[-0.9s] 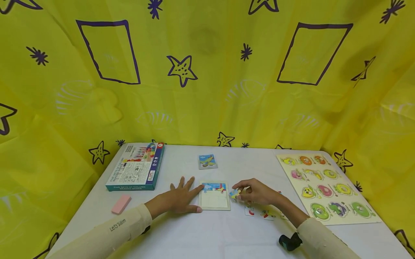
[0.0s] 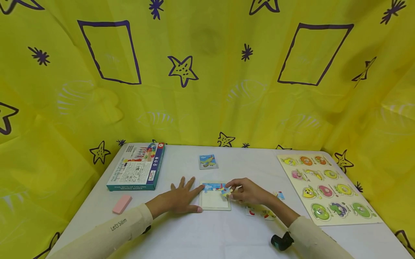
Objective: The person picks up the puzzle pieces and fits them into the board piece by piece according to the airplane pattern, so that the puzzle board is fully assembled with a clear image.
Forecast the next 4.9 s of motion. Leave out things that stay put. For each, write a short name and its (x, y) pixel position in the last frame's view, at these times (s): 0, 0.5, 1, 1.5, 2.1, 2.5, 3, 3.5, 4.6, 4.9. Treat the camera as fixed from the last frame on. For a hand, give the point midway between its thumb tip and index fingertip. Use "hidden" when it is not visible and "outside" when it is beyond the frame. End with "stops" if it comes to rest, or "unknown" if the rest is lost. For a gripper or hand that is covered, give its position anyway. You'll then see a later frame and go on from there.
blue puzzle piece with yellow patch: (226, 192) (221, 194) (216, 194) (210, 193) (206, 194) stops
right hand: (231, 194) (225, 195) (220, 194) (214, 194) (210, 195) (210, 195) (211, 196) (211, 195) (235, 187) (243, 188)

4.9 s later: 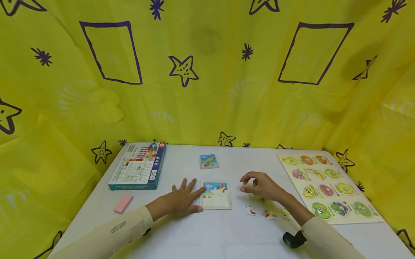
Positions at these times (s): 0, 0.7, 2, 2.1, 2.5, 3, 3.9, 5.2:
yellow airplane-body puzzle piece: (261, 195) (261, 195) (260, 193) (260, 193) (258, 193) (252, 194) (242, 195) (224, 194)
right hand: (244, 187) (264, 194) (265, 195) (264, 195) (261, 193) (256, 194) (247, 195) (229, 194)

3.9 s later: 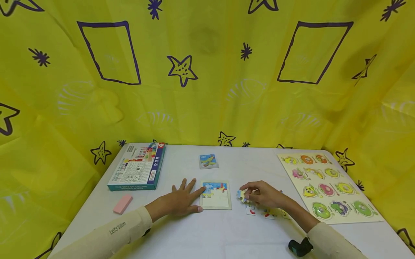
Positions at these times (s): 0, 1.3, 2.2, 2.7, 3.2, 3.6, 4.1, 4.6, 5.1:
yellow airplane-body puzzle piece: (242, 195) (224, 194) (216, 193) stops
right hand: (246, 195) (228, 194) (219, 194) stops

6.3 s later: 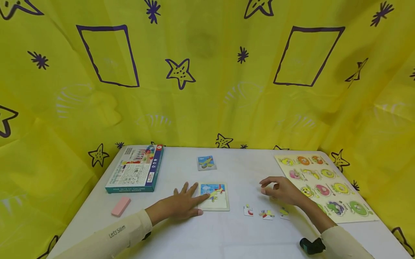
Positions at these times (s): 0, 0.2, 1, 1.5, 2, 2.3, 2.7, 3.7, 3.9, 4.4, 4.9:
blue puzzle piece with red and yellow marks: hidden hidden (277, 195) (275, 191) (268, 190) (264, 191) (258, 192) (237, 193) (231, 193) (221, 194) (221, 194)
right hand: (264, 189) (272, 190) (282, 196) (280, 193) (273, 190) (269, 190) (262, 190) (242, 195) (236, 195) (226, 195) (225, 196)

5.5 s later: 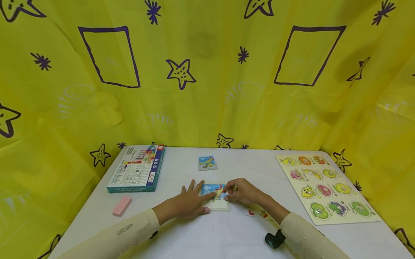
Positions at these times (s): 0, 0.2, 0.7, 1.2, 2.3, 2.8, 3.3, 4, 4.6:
right hand: (227, 196) (227, 196) (227, 197) (228, 197) (227, 197) (227, 197) (227, 197) (229, 196) (247, 201)

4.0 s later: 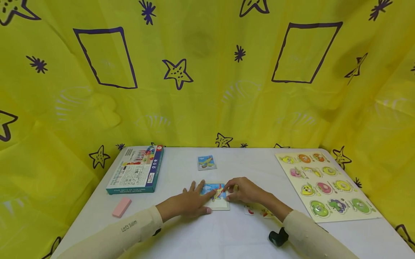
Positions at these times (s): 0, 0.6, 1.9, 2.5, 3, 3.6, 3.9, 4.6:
white puzzle piece with red patch: (249, 212) (249, 212) (248, 209) (243, 208) (239, 208) (229, 207) (224, 207) (217, 204)
left hand: (217, 202) (206, 200) unknown
right hand: (228, 196) (246, 200) (251, 210) (246, 208) (242, 206) (232, 207) (229, 207) (221, 205)

